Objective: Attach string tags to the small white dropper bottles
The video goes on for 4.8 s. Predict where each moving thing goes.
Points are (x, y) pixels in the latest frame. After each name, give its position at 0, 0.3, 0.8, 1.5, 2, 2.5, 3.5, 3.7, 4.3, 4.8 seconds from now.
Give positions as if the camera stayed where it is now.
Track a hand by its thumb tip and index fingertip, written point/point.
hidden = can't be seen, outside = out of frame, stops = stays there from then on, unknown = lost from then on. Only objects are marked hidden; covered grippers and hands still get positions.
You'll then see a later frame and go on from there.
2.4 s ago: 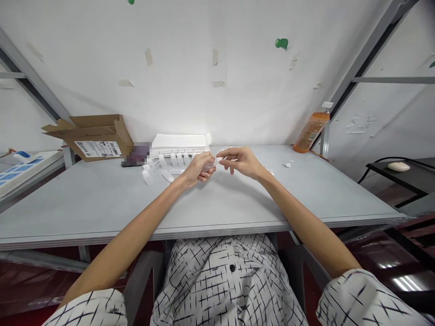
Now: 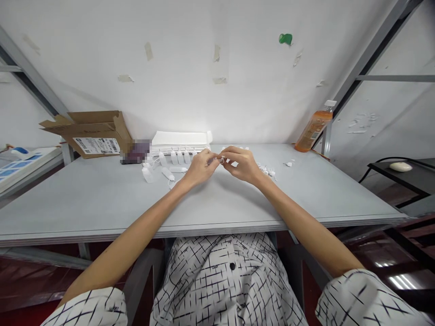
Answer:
left hand: (217, 158)/(222, 161) (214, 155)/(221, 161) (217, 156)/(219, 165) (214, 161)/(208, 169) (219, 159)/(222, 162) (215, 159)/(224, 160) (222, 160)/(226, 154) stops
right hand: (224, 161)/(216, 163) (224, 160)/(217, 160) (226, 162)/(217, 158) (222, 165)/(215, 163) (222, 160)/(220, 159) (220, 160)/(218, 159) (226, 158)/(225, 158) stops

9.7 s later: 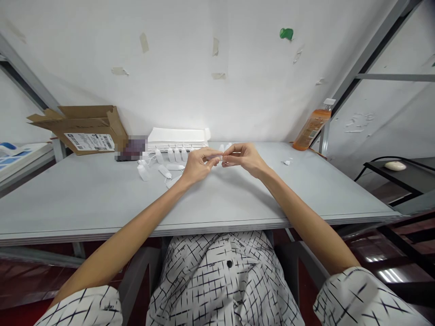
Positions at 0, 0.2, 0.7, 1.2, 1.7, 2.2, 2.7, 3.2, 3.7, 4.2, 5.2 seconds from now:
left hand: (219, 158)/(225, 156) (221, 157)/(224, 154) (224, 157)/(224, 154) (224, 158)/(225, 156) (222, 158)/(223, 156) (224, 151)/(224, 157) (222, 146)/(220, 161) (224, 155)/(223, 162) (224, 160)/(225, 159) (221, 162)/(224, 159) (220, 161)/(226, 162)

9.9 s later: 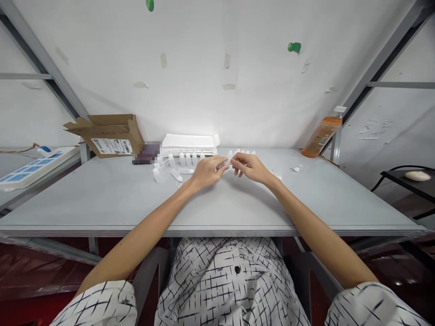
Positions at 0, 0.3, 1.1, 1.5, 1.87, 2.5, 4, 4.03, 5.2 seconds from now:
white string tag: (230, 162) (230, 163) (230, 156) stops
left hand: (228, 167)/(228, 165) (227, 169)/(227, 169) (222, 166)/(220, 161) (227, 164)/(221, 169) (230, 161)/(227, 167) (223, 153)/(226, 161) (226, 157)/(230, 159) stops
right hand: (229, 160)/(234, 168) (229, 162)/(237, 172) (231, 160)/(232, 158) (234, 157)/(232, 158) (236, 153)/(232, 156) (235, 151)/(235, 154) (234, 152)/(237, 153) (234, 152)/(237, 154) (236, 150)/(234, 151)

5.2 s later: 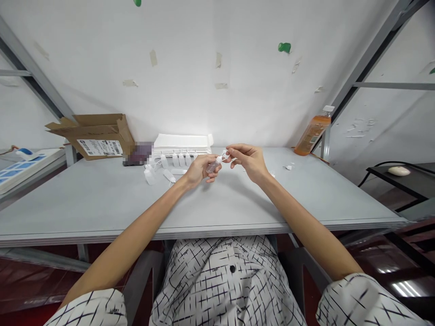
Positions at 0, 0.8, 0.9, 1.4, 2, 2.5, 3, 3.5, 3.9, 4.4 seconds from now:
right hand: (229, 150)/(228, 151) (226, 154)/(226, 154) (226, 154)/(226, 154) (225, 155)/(226, 155) (225, 155)/(227, 158) (224, 156)/(227, 161) (225, 155)/(227, 159) (226, 154)/(228, 158) (225, 155)/(227, 160) (228, 150)/(228, 152)

